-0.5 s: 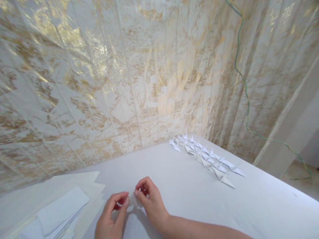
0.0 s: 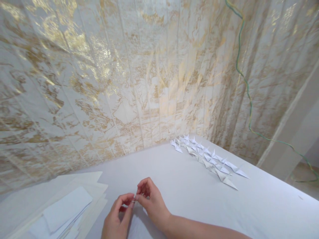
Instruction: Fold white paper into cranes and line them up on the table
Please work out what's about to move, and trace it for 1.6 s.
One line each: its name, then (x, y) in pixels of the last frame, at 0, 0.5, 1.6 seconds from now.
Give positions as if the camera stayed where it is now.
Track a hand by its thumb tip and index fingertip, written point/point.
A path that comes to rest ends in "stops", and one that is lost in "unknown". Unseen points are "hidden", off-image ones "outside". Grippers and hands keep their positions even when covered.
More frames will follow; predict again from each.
white paper crane: (135, 200) (134, 205) (247, 187)
right hand: (138, 199)/(139, 189) (140, 205)/(135, 205) (249, 189)/(239, 184)

